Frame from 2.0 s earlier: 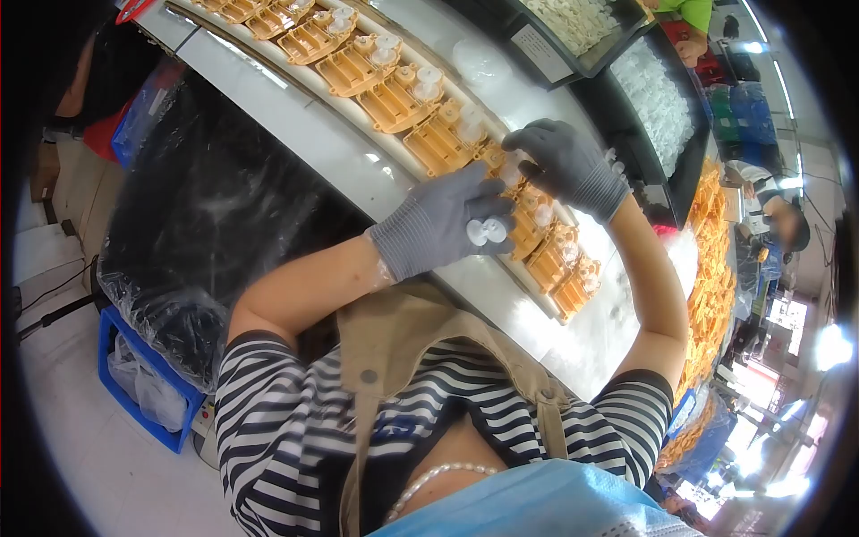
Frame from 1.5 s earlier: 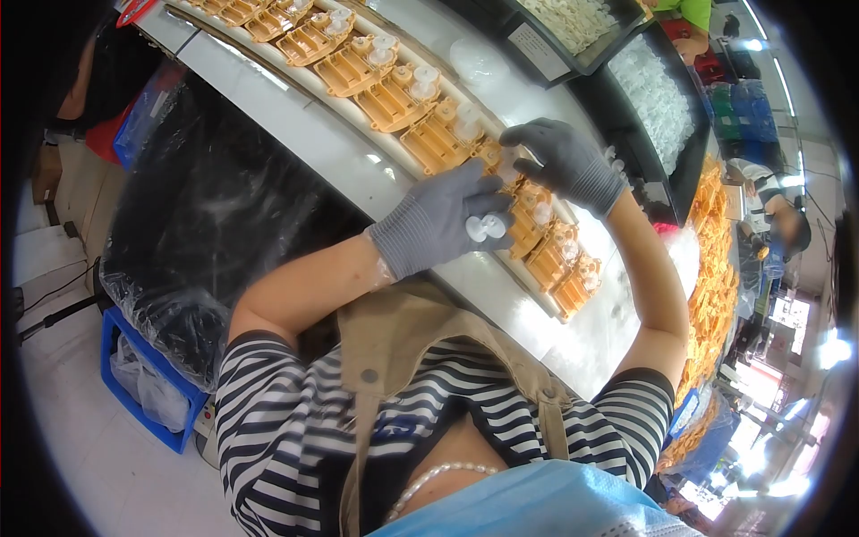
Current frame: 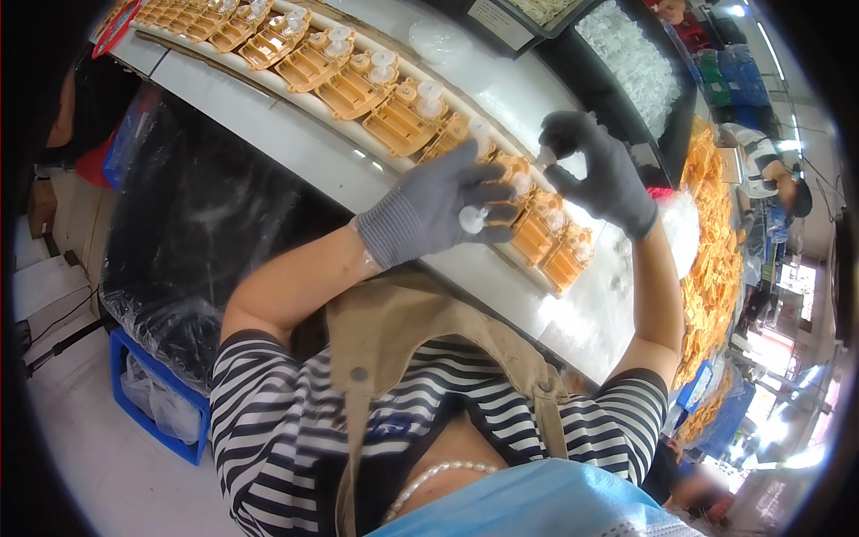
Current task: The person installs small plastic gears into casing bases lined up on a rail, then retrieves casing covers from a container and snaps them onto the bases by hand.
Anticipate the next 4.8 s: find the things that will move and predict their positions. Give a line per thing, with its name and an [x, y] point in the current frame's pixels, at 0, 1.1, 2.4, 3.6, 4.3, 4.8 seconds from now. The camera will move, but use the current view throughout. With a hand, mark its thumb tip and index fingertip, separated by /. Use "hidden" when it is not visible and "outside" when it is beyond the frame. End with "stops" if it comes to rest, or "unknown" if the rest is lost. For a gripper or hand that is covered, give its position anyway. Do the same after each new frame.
translucent white gear: [545, 157] [523, 171] hidden [520, 172] stops
translucent white gear: [471, 219] [472, 226] [485, 197] [567, 222] [562, 208] [565, 208]
left hand: [473, 138]/[503, 175] [478, 155]/[502, 183] [458, 128]/[502, 152] [565, 193]/[581, 217] [524, 272]/[539, 252] [524, 269]/[543, 251]
right hand: [552, 165]/[549, 130] [527, 166]/[517, 133] [513, 239]/[511, 224] [574, 237]/[577, 215] [564, 207]/[564, 200] [569, 210]/[564, 201]

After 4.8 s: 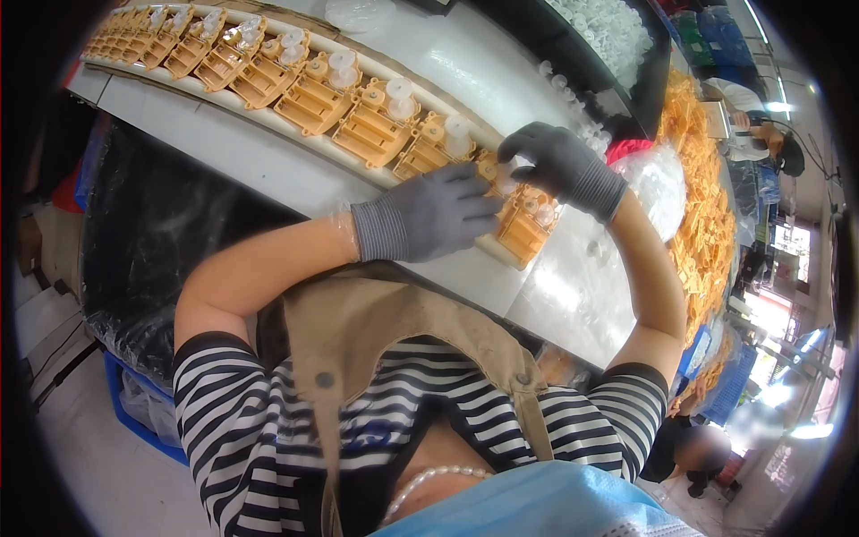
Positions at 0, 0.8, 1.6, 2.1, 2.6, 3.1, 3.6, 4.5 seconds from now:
translucent white gear: hidden hidden hidden [580, 230] [592, 245] [560, 221] [556, 217] [571, 226]
left hand: [471, 240]/[490, 217] [474, 232]/[497, 219] [498, 208]/[528, 184] [525, 175]/[551, 194] [533, 251]/[535, 244] [507, 292]/[531, 268] stops
right hand: [518, 168]/[511, 159] [642, 80]/[640, 76] [646, 60]/[638, 53] [558, 219]/[556, 192] [585, 240]/[591, 213] [565, 207]/[556, 190] [559, 209]/[545, 195] [575, 211]/[568, 199]

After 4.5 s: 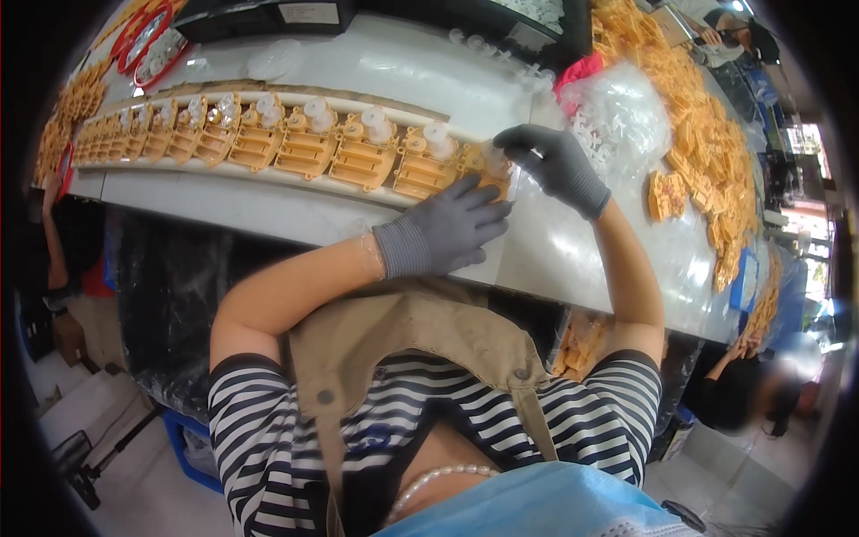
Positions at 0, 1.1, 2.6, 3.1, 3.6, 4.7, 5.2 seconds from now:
handful of cream plastic gears: hidden hidden hidden hidden outside [150, 140] [129, 159]
cream gear with shaft: hidden hidden hidden hidden hidden [140, 109] [117, 131]
left hand: [481, 254]/[499, 222] [227, 54]/[231, 25] [222, 14]/outside outside outside [145, 118]/[151, 114] [116, 143]/[125, 132]
right hand: [515, 149]/[505, 140] outside outside outside outside [153, 97]/[150, 94] [131, 125]/[127, 119]

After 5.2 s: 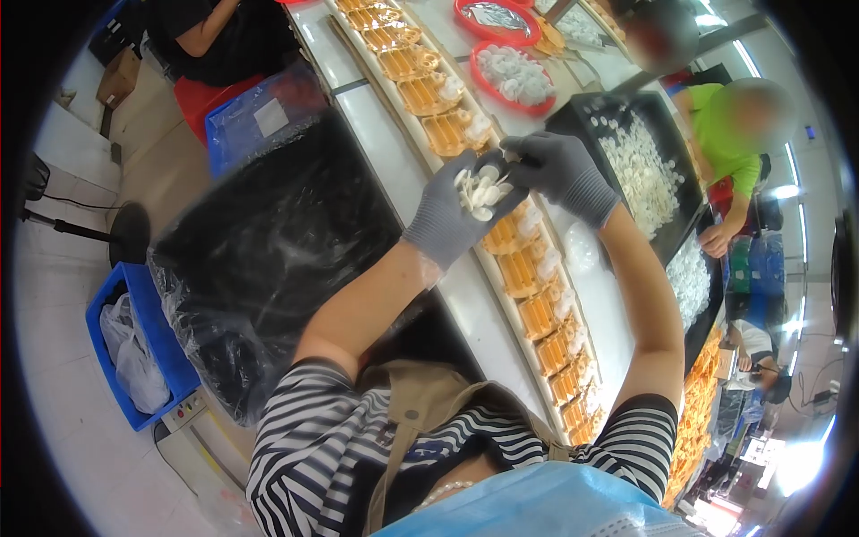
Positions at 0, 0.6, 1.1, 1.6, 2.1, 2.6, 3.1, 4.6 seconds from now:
handful of cream plastic gears: [481, 191] [435, 147] [434, 145] [435, 147] [436, 147] [432, 144] [441, 142] [445, 157]
cream gear with shaft: [506, 152] [442, 70] [432, 65] [432, 65] [433, 65] [453, 90] stops
cream gear with shaft: hidden hidden hidden hidden hidden hidden [486, 131] [470, 111]
left hand: [495, 160]/[501, 159] [425, 115]/[447, 111] [430, 116]/[450, 111] [429, 117]/[449, 113] [429, 118]/[450, 114] [411, 110]/[438, 105] [421, 110]/[453, 104] [426, 122]/[459, 118]
right hand: [515, 168]/[507, 143] [456, 74]/[441, 63] [456, 77]/[440, 66] [456, 74]/[440, 66] [449, 79]/[440, 68] [461, 86]/[453, 76] [481, 138]/[473, 126] [480, 117]/[473, 106]

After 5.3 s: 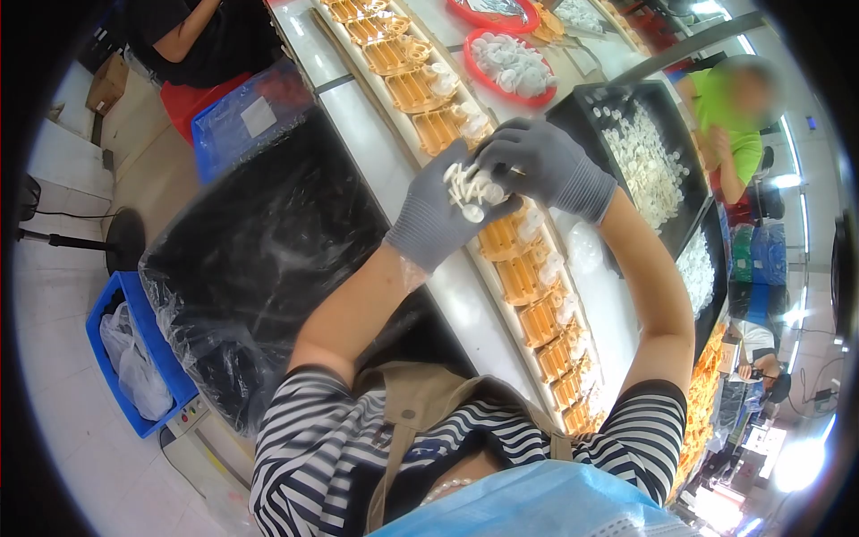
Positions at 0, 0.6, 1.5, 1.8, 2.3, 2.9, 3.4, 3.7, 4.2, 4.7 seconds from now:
handful of cream plastic gears: [471, 189] [471, 216] [470, 216] [471, 214] [479, 221] [476, 223] [475, 226] [474, 228] [471, 231] [467, 219]
cream gear with shaft: [511, 169] [508, 152] [494, 154] [491, 161] [491, 161] [481, 150] hidden hidden hidden [505, 158]
left hand: [509, 184]/[500, 155] [459, 169]/[487, 177] [463, 179]/[495, 180] [455, 169]/[495, 169] [464, 177]/[499, 176] [462, 181]/[498, 182] [458, 184]/[495, 185] [458, 184]/[497, 183] [454, 184]/[495, 185] [451, 171]/[484, 172]
right hand: [499, 170]/[491, 161] [518, 166]/[512, 145] [501, 170]/[498, 147] [518, 167]/[517, 147] [525, 149]/[519, 142] [477, 146]/[499, 140] [471, 151]/[495, 134] [486, 148]/[492, 137] [488, 144]/[489, 136] [511, 153]/[512, 149]

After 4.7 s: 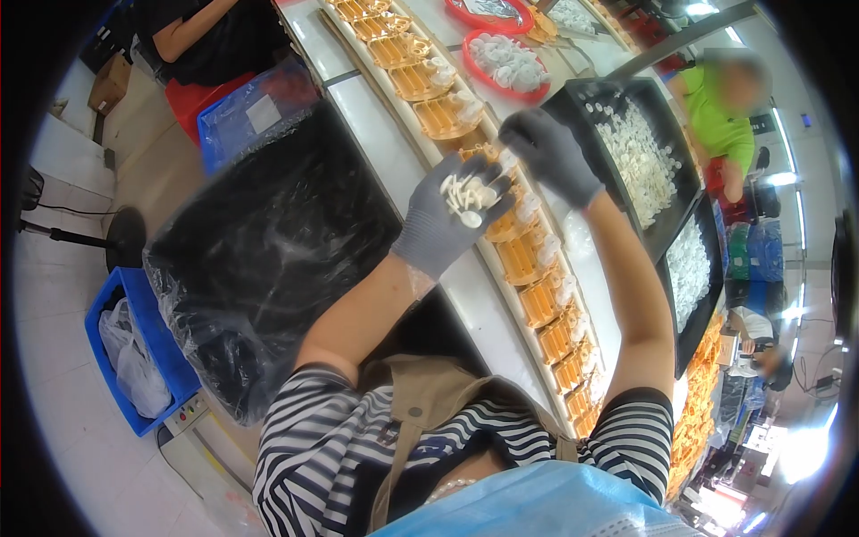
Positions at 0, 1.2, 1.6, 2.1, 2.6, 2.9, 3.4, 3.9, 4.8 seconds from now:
handful of cream plastic gears: [468, 197] [474, 203] [475, 202] [474, 203] [481, 204] [494, 217] [508, 250] [516, 262] [503, 258]
cream gear with shaft: hidden hidden hidden hidden hidden hidden [551, 240] [548, 253] [533, 249]
left hand: [453, 153]/[484, 154] [460, 160]/[491, 165] [462, 160]/[491, 164] [462, 161]/[495, 163] [463, 162]/[498, 166] [480, 175]/[516, 180] [506, 207]/[538, 219] [536, 247]/[544, 232] [529, 251]/[524, 233]
right hand: [508, 137]/[508, 134] [509, 154]/[501, 136] [504, 157]/[501, 137] [500, 154]/[505, 142] [529, 203]/[523, 185] [535, 228]/[530, 209] [566, 232]/[559, 228] [559, 248]/[559, 234] [541, 193]/[535, 177]

